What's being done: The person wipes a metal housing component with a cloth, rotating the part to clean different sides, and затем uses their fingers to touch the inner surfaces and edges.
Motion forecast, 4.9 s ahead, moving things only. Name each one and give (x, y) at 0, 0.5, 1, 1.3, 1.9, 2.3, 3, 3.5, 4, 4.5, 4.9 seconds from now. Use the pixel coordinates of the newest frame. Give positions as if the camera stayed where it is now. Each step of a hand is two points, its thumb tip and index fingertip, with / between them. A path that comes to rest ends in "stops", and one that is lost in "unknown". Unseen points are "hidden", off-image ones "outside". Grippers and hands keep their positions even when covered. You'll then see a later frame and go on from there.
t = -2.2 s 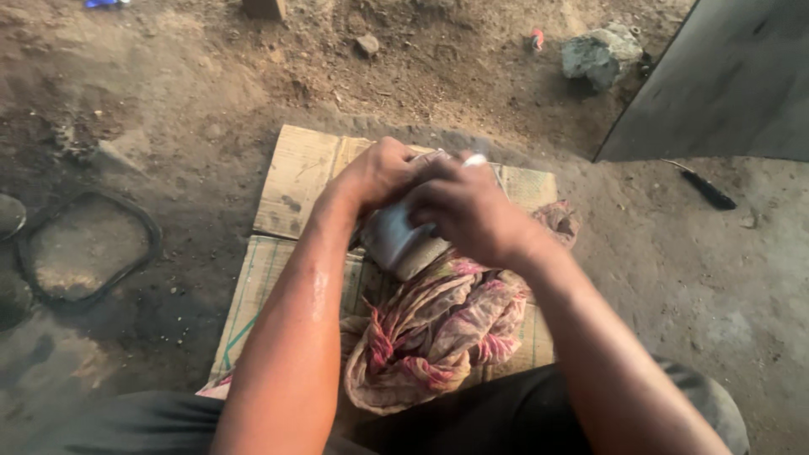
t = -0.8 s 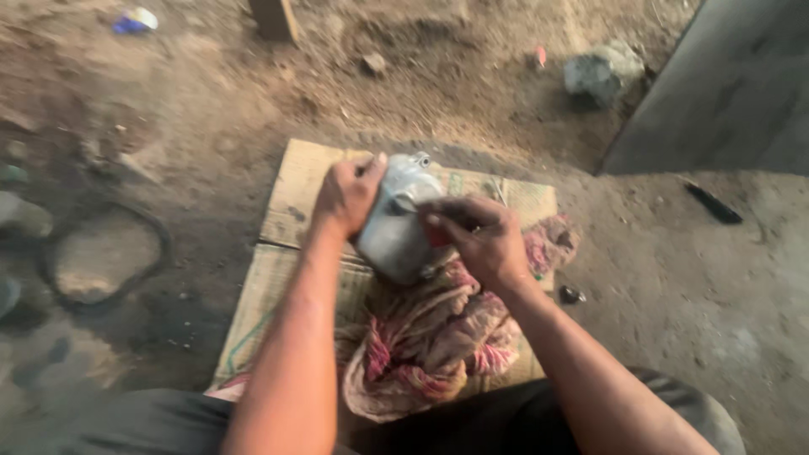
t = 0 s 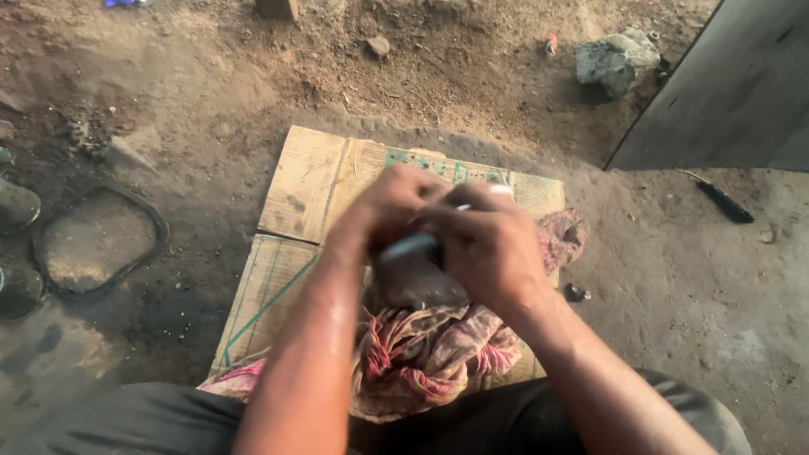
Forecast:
silver metal housing cover: (417, 257) (416, 255) (438, 183) (446, 178) (437, 169) (436, 164) (437, 157) (436, 155) (433, 154) (448, 162) (451, 181)
small reddish sandpaper piece: hidden hidden (461, 190) (481, 168) (442, 216) (451, 206) (445, 211) (442, 212) (444, 204) (460, 213) (472, 171)
left hand: (457, 212)/(444, 214) (452, 207)/(453, 206) (358, 142)/(397, 161) (387, 142)/(416, 185) (360, 143)/(400, 168) (359, 135)/(394, 170) (363, 129)/(396, 157) (358, 130)/(394, 160) (353, 129)/(392, 157) (370, 121)/(402, 156) (401, 117)/(423, 165)
right hand: (442, 227)/(421, 217) (424, 222)/(420, 209) (466, 164)/(479, 172) (491, 149)/(494, 152) (455, 179)/(471, 192) (460, 176)/(468, 189) (454, 187)/(465, 197) (452, 188)/(461, 201) (458, 179)/(470, 191) (469, 183)/(485, 193) (483, 157)/(492, 158)

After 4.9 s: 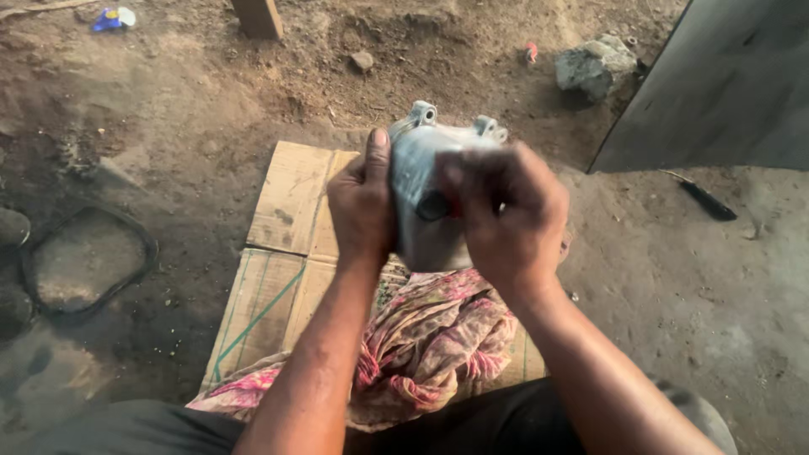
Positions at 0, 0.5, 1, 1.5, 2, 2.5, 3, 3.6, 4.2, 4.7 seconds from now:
silver metal housing cover: (432, 192) (413, 238) (445, 199) (407, 169) (404, 163) (402, 165) (390, 163) (381, 156) (399, 175) (420, 175)
small reddish sandpaper piece: (447, 183) (483, 172) (518, 161) (442, 186) (446, 184) (450, 180) (441, 186) (430, 191) (506, 165) (489, 171)
left hand: (379, 132)/(405, 177) (405, 155)/(409, 185) (378, 142)/(409, 170) (346, 155)/(386, 159) (345, 150)/(378, 157) (349, 156)/(377, 153) (337, 150)/(369, 156) (299, 152)/(334, 149) (306, 178)/(344, 156) (341, 192)/(381, 168)
right hand: (458, 169)/(466, 169) (443, 199)/(432, 189) (523, 155)/(516, 149) (458, 206)/(445, 194) (466, 197)/(451, 194) (463, 192)/(456, 183) (451, 202)/(442, 192) (449, 205)/(435, 196) (516, 157)/(513, 143) (495, 157)/(498, 147)

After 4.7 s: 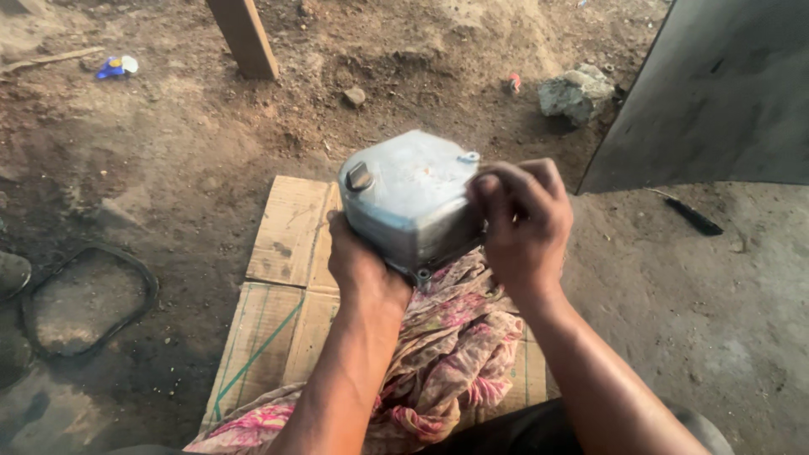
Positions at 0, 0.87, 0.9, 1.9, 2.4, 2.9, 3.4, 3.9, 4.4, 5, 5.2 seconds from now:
silver metal housing cover: (412, 200) (415, 197) (416, 198) (451, 264) (457, 255) (452, 282) (453, 275) (443, 269) (443, 271) (442, 271) (446, 283)
small reddish sandpaper piece: (477, 196) (467, 214) (473, 216) hidden hidden hidden hidden hidden hidden hidden hidden
left hand: (336, 219)/(374, 194) (339, 213)/(380, 188) (338, 210)/(379, 187) (425, 215)/(410, 227) (440, 214)/(436, 198) (434, 216)/(437, 206) (431, 219)/(432, 201) (433, 218)/(433, 200) (435, 219)/(436, 202) (431, 223)/(428, 192) (430, 223)/(428, 196)
right hand: (482, 182)/(484, 173) (488, 201)/(487, 196) (490, 200)/(488, 196) (503, 235)/(495, 251) (456, 255)/(473, 255) (455, 219)/(474, 225) (493, 212)/(492, 211) (451, 248)/(459, 243) (448, 238)/(453, 232) (451, 254)/(452, 247) (446, 213)/(447, 206)

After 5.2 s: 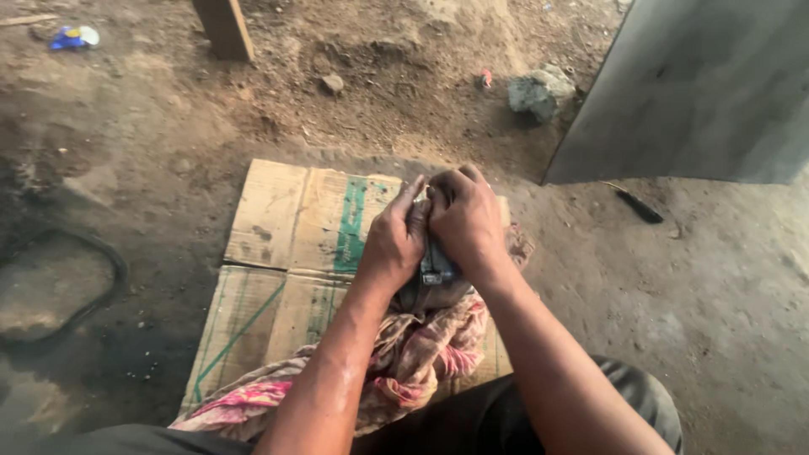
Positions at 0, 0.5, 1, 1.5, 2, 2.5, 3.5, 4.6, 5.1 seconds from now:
silver metal housing cover: (436, 259) (434, 248) (432, 261) (440, 265) (444, 256) (449, 252) (445, 257) (445, 261) (456, 259)
left hand: (423, 202)/(420, 177) (427, 201)/(421, 174) (421, 203)/(423, 182) (427, 203)/(424, 179) (426, 206)/(430, 189) (454, 246)/(442, 177) (451, 235)/(435, 185) (448, 235)/(441, 183) (442, 223)/(437, 180)
right hand: (438, 193)/(439, 186) (442, 224)/(440, 217) (439, 207)/(440, 198) (439, 208)/(438, 201) (486, 203)/(493, 182) (460, 236)/(452, 207) (466, 248)/(456, 224) (468, 244)/(463, 231) (458, 242)/(452, 220)

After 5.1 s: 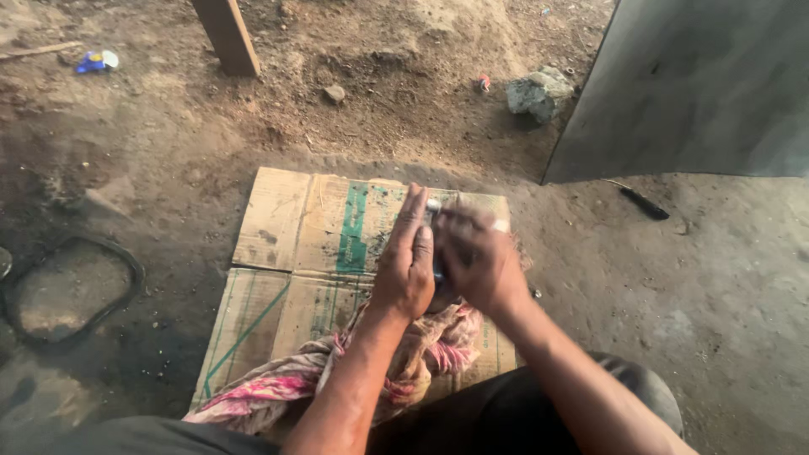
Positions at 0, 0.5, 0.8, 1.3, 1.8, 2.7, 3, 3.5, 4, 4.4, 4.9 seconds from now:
silver metal housing cover: (440, 259) (437, 263) (429, 254) (429, 248) (432, 243) (429, 257) (425, 258) (422, 258) (419, 258) stops
small reddish sandpaper piece: hidden hidden hidden hidden hidden hidden (448, 235) (445, 233) (440, 231) (437, 234) (423, 240)
left hand: (424, 224)/(420, 184) (416, 251)/(430, 204) (400, 242)/(417, 195) (396, 240)/(415, 192) (397, 247)/(417, 197) (397, 237)/(416, 198) (395, 236)/(415, 193) stops
right hand: (443, 243)/(436, 223) (448, 244)/(446, 227) (431, 277)/(428, 251) (428, 283)/(421, 258) (422, 298)/(416, 276) (447, 233)/(445, 216) (442, 251)/(440, 229) (441, 238)/(437, 226) (435, 237)/(430, 222) (436, 231)/(432, 218) (428, 248)/(419, 229)

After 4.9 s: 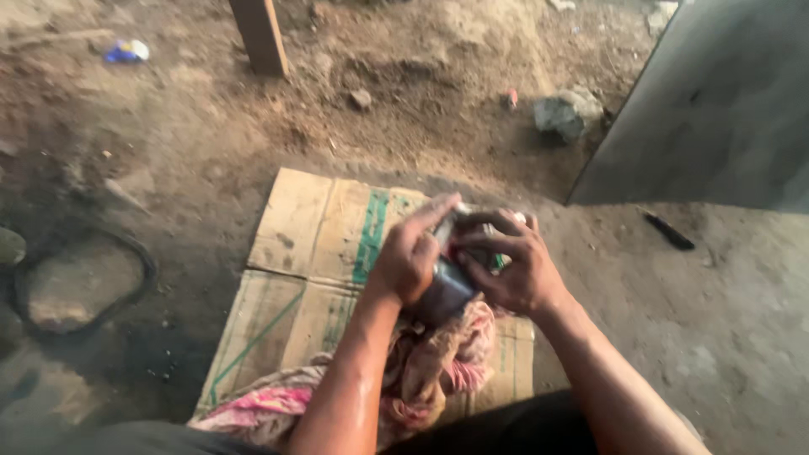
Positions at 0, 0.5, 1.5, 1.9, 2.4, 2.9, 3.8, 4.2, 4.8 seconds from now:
silver metal housing cover: (446, 272) (448, 264) (447, 269) (453, 281) (453, 272) (449, 272) (453, 256) (446, 268) (454, 255)
left hand: (429, 238)/(453, 198) (428, 236)/(453, 196) (428, 245)/(454, 203) (451, 271)/(472, 213) (431, 268)/(453, 209) (433, 260)/(450, 209) (420, 260)/(451, 205) stops
right hand: (460, 259)/(454, 239) (467, 261)/(462, 236) (469, 267)/(458, 254) (462, 259)/(454, 246) (475, 257)/(462, 248) (468, 250)/(458, 240) (448, 295)/(434, 289) (472, 245)/(466, 230) (456, 291)/(442, 287)

